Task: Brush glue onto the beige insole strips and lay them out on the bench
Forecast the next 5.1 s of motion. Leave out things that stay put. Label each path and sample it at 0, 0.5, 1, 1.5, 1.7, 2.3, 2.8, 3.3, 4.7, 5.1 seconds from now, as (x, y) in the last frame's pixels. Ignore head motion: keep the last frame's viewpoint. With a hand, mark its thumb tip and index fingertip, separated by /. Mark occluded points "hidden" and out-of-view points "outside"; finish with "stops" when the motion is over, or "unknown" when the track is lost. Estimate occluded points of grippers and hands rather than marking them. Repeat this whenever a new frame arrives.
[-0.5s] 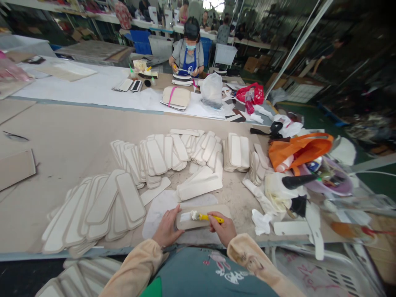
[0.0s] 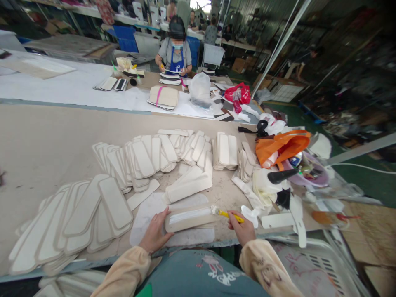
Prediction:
yellow-handled glue brush: (227, 214) (193, 223) (201, 222) (229, 219) (233, 217) (242, 216) (261, 219) (267, 220) (236, 205) (230, 210)
thin cream insole strip: (189, 186) (189, 186) (189, 186) (189, 186) (189, 186) (189, 186) (190, 187) (193, 184) (206, 232) (196, 228)
left hand: (171, 231)/(168, 208) (172, 233)/(169, 208) (172, 233)/(169, 210) (172, 232)/(169, 210) (171, 231)/(168, 210) (170, 233)/(168, 210) (172, 200)/(180, 192) (176, 194)/(178, 196) (178, 223)/(178, 226) (169, 233)/(165, 232)
right hand: (230, 214)/(229, 213) (197, 221)/(194, 220) (203, 221)/(201, 220) (232, 218)/(230, 217) (236, 217)/(234, 216) (247, 217)/(245, 213) (270, 221)/(263, 220) (273, 223)/(262, 217) (232, 215)/(235, 213) (223, 218)/(228, 218)

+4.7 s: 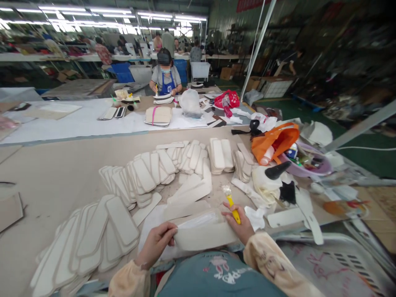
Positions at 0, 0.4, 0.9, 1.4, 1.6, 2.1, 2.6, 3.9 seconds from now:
yellow-handled glue brush: (232, 205) (228, 212) (220, 206) (219, 205) (220, 205) (222, 204) (218, 209) (234, 213)
rounded beige insole strip: (198, 220) (198, 220) (198, 220) (198, 220) (198, 220) (198, 220) (198, 220) (212, 224)
thin cream insole strip: (204, 236) (198, 234) (194, 225) (193, 226) (193, 225) (194, 225) (193, 225) (201, 223)
left hand: (176, 230)/(178, 233) (172, 242)/(169, 242) (171, 233)/(168, 228) (171, 233)/(168, 228) (171, 232)/(168, 230) (171, 231)/(169, 229) (171, 230)/(169, 229) (177, 224)/(171, 217)
right hand: (228, 216)/(233, 214) (222, 220)/(228, 220) (216, 213)/(219, 213) (215, 213)/(217, 212) (215, 213)/(217, 212) (218, 214)/(218, 211) (216, 219)/(214, 219) (232, 223)/(232, 222)

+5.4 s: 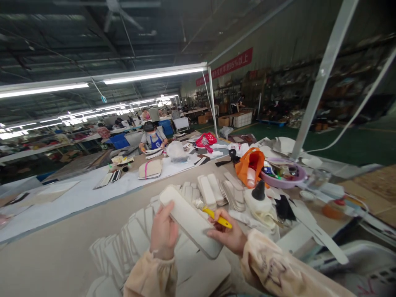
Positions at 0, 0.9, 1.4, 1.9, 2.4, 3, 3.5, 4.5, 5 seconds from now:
yellow-handled glue brush: (214, 216) (220, 220) (222, 220) (219, 220) (221, 223) (225, 228) (225, 229) hidden hidden
rounded beige insole strip: (191, 221) (185, 221) (188, 225) (201, 234) (206, 237) (194, 235) (196, 238) (187, 260) (161, 282)
thin cream insole strip: (191, 221) (185, 221) (188, 226) (201, 234) (207, 237) (194, 235) (197, 238) (189, 258) (163, 281)
left hand: (174, 202)/(172, 194) (166, 205)/(165, 199) (168, 207)/(166, 201) (187, 211)/(183, 203) (199, 221)/(199, 218) (184, 222)/(179, 216) (184, 227)/(179, 219) (143, 254)/(146, 250) (140, 292)/(141, 278)
right hand: (208, 235)/(216, 223) (214, 232)/(223, 226) (215, 234)/(223, 226) (212, 229)/(220, 226) (214, 233)/(223, 229) (220, 242)/(228, 233) (221, 246)/(228, 235) unknown

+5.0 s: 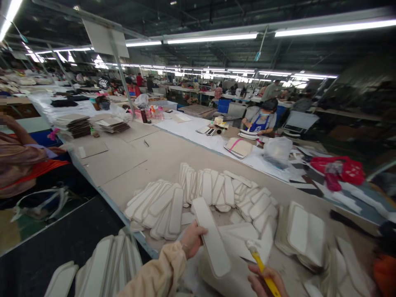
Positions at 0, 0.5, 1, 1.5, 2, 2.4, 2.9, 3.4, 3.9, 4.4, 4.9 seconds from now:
yellow-handled glue brush: hidden (274, 283) outside (241, 290) (236, 283) outside (237, 289) outside outside outside outside
rounded beige insole strip: (210, 236) (176, 207) stops
thin cream insole strip: (210, 236) (176, 207) stops
left hand: (209, 232)/(210, 222) (179, 202)/(180, 196) (203, 277)/(211, 247) (206, 280)/(214, 255) stops

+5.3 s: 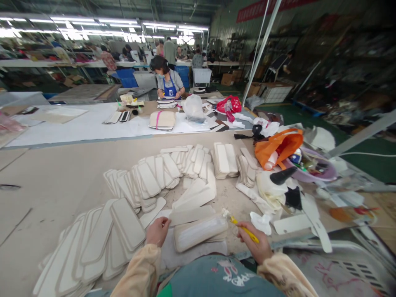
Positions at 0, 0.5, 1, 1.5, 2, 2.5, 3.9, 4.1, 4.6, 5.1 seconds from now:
yellow-handled glue brush: (240, 226) (244, 217) (239, 209) (231, 215) (228, 215) (228, 213) (231, 209) (226, 207) (235, 209) (250, 213)
rounded beige insole strip: (200, 232) (200, 232) (200, 232) (200, 232) (200, 232) (200, 232) (205, 226) (206, 219) (213, 207) (228, 211)
thin cream insole strip: (191, 215) (191, 212) (207, 228) (203, 230) (201, 231) (200, 231) (203, 227) (204, 220) (207, 206) (220, 208)
left hand: (169, 220)/(168, 222) (172, 218)/(172, 221) (188, 240)/(185, 241) (179, 242)/(177, 249) (177, 241)/(177, 247) (178, 239)/(175, 241) (187, 230)/(184, 227) (197, 214)/(192, 211) (200, 182)/(194, 178) (220, 188)/(217, 186)
right hand: (241, 229)/(238, 226) (244, 224)/(240, 217) (238, 215)/(238, 213) (225, 222)/(231, 222) (222, 221)/(227, 223) (223, 221)/(226, 222) (227, 222)/(230, 218) (221, 224)/(227, 216) (229, 217)/(236, 216) (243, 219)/(250, 218)

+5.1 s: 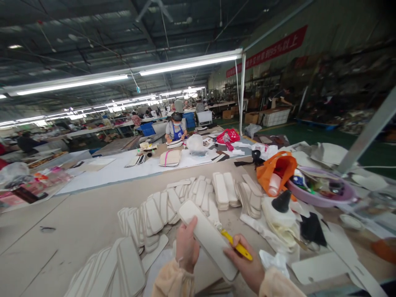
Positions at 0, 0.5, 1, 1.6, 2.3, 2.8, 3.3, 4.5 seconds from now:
yellow-handled glue brush: (235, 243) (245, 241) (248, 243) (256, 250) hidden hidden (214, 247) (193, 274)
rounded beige insole strip: (209, 240) (210, 233) (214, 236) (221, 241) (207, 250) (159, 259) (128, 257) (131, 257)
thin cream insole strip: (209, 240) (210, 233) (214, 236) (221, 241) (207, 250) (159, 259) (128, 257) (131, 257)
left hand: (198, 216)/(198, 214) (196, 214)/(196, 208) (200, 215)/(201, 213) (210, 222)/(210, 217) (202, 239)/(199, 227) (158, 256)/(157, 244) (129, 251)/(125, 246) outside/(178, 273)
right hand: (227, 250)/(236, 250) (242, 245)/(247, 247) (243, 253)/(252, 252) (250, 259)/(260, 258) unknown

